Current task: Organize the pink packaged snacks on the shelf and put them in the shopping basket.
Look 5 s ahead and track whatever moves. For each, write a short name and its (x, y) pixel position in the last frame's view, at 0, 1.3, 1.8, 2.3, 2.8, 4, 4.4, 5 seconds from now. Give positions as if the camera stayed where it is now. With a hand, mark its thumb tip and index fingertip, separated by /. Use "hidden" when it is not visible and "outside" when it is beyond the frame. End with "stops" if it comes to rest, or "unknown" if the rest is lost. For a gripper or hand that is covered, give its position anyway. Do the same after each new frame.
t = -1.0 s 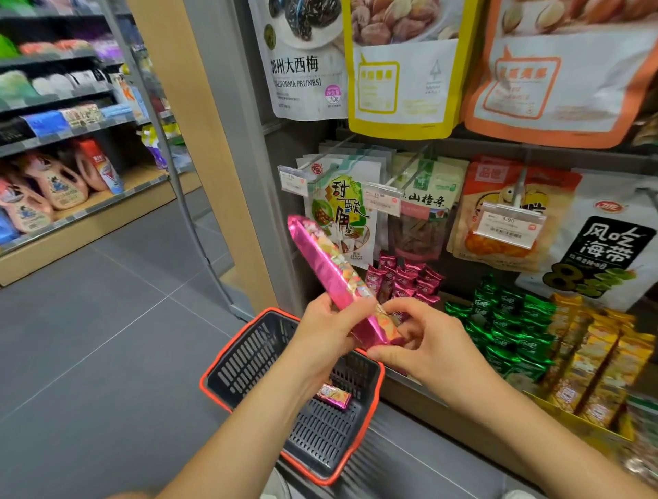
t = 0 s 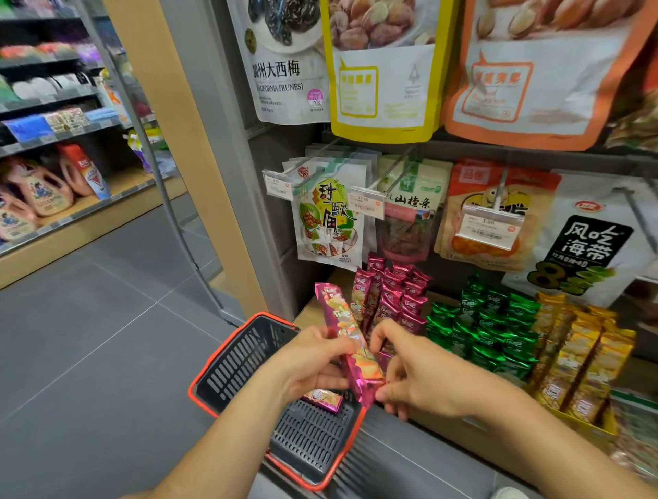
long pink snack packet: (350, 342) (364, 285) (379, 231) (369, 232) (350, 246) (331, 273) (347, 276) (347, 276)
pink display box of snack packets: (391, 307) (391, 307) (391, 307) (391, 307) (391, 307) (359, 302) (371, 310) (379, 303)
left hand: (364, 347)/(361, 343) (314, 353)/(325, 345) (365, 296)/(388, 258) (358, 312)/(377, 272) (358, 293)/(376, 264) (357, 292)/(365, 257) (355, 328)/(352, 313) (381, 301)/(376, 257)
right hand: (375, 391)/(374, 355) (380, 287)/(388, 270) (387, 277)/(389, 253) (380, 280)/(392, 262) (380, 289)/(387, 271) (356, 290)/(361, 255) (378, 313)/(377, 263) (395, 325)/(423, 282)

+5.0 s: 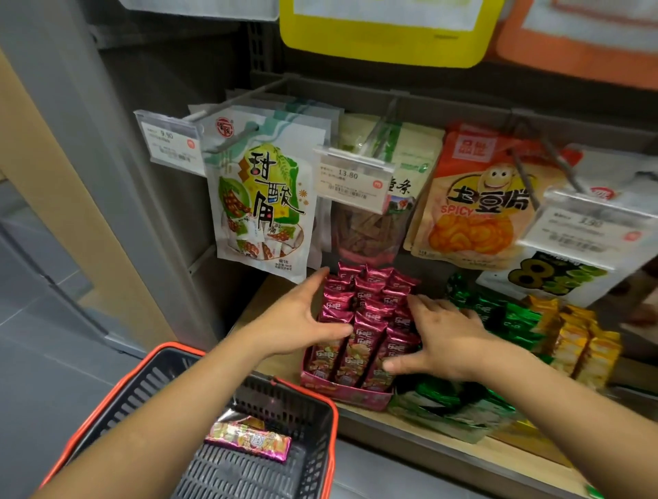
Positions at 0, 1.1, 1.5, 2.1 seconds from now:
left hand: (355, 330)/(339, 262) (371, 298)/(372, 268) (384, 333)/(387, 279) (404, 373)/(427, 308)
right hand: (376, 362)/(401, 292) (404, 289)/(405, 281) (402, 319)/(412, 286) (455, 378)/(463, 324)

